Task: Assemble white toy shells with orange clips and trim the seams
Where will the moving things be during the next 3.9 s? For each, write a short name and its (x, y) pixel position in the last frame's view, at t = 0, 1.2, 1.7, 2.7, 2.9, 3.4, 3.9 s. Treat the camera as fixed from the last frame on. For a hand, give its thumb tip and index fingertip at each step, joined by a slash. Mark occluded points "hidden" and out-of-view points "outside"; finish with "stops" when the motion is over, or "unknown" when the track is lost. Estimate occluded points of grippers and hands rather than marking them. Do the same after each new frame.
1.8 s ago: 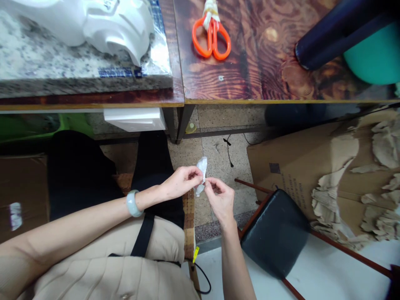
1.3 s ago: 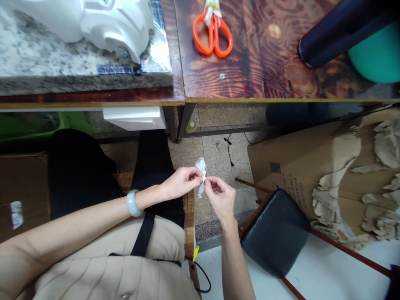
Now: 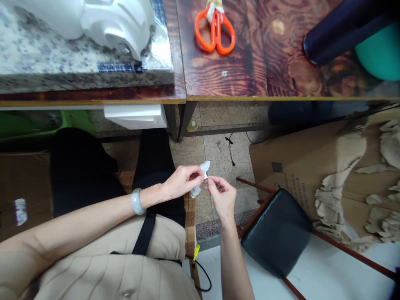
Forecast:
white tissue: (202, 176) (202, 183) (203, 170) (206, 173) (207, 177) (213, 174) (219, 174)
left hand: (204, 179)/(203, 182) (204, 180)/(206, 181) (193, 162)/(191, 165) (202, 175)/(201, 163) (209, 177)/(207, 174) (191, 162)/(192, 164) (216, 180)/(215, 172)
right hand: (208, 180)/(206, 179) (205, 181)/(204, 179) (216, 178)/(215, 180) (211, 173)/(209, 175) (212, 174)/(209, 176) (233, 180)/(228, 177) (230, 176)/(222, 171)

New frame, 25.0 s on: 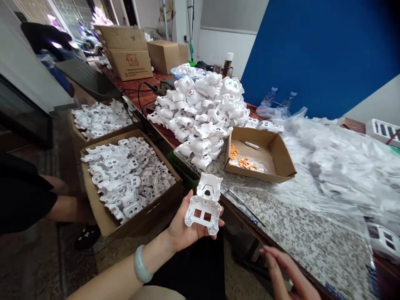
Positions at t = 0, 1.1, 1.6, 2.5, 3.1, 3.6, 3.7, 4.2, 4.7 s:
white plastic toy shell: (205, 204) (217, 219) (218, 206) (222, 213) (232, 224) (225, 218) (227, 220) (230, 225) (210, 209)
thin metal trimming blade: (246, 208) (246, 208) (250, 209) (251, 226) (246, 229) (256, 238) (253, 235) (246, 237) (268, 226)
left hand: (194, 190)/(220, 200) (204, 200)/(233, 216) (206, 192)/(233, 204) (213, 204)/(230, 213) (226, 218)/(239, 229) (218, 206)/(234, 217) (219, 209)/(234, 217) (227, 219)/(237, 229) (203, 199)/(220, 207)
right hand: (266, 253)/(264, 244) (268, 226)/(268, 225) (274, 227)/(271, 227) (276, 249)/(274, 249) (260, 240)/(254, 239) (294, 273)/(286, 268) (288, 265)/(282, 261) (266, 259)/(258, 255) (294, 255)/(295, 250)

